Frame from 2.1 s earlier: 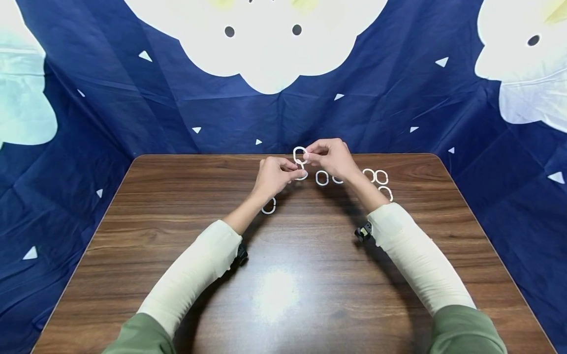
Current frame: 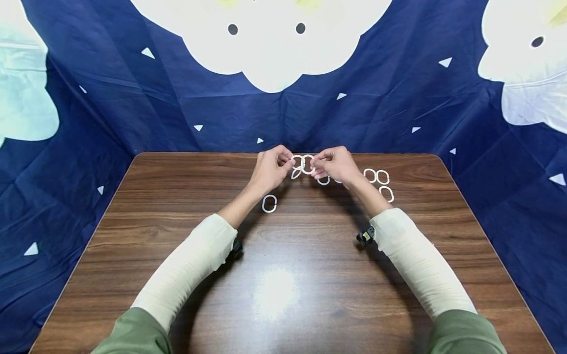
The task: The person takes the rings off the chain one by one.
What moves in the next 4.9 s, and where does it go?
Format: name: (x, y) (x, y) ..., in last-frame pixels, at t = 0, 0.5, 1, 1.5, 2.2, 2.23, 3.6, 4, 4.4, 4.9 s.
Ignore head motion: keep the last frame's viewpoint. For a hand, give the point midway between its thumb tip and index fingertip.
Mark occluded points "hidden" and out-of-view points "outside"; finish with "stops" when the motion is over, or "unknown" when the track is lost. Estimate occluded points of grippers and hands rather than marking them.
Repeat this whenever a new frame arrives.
white plastic ring: (308, 164) (310, 167) (326, 171) (344, 185) (361, 194) (362, 194) (365, 193) (365, 193) (365, 193) hidden
right hand: (304, 163) (306, 165) (323, 168) (340, 182) (357, 193) (358, 193) (331, 170) (310, 164) (300, 161) (297, 159)

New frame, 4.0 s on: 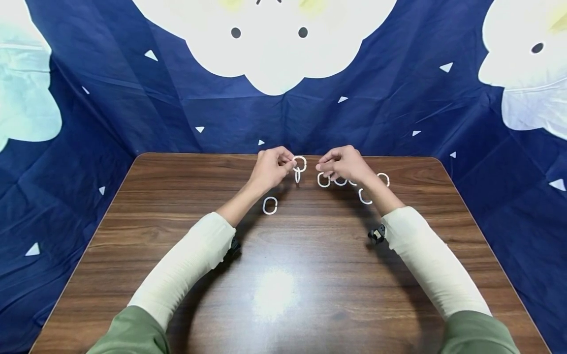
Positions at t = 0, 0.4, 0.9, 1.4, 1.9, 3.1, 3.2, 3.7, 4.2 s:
left hand: (287, 161) (289, 162) (291, 161) (290, 165) (295, 172) (286, 159) stops
right hand: (311, 166) (301, 163) (298, 161) (300, 160) (298, 159) (303, 162) (303, 163) (302, 161) (303, 166)

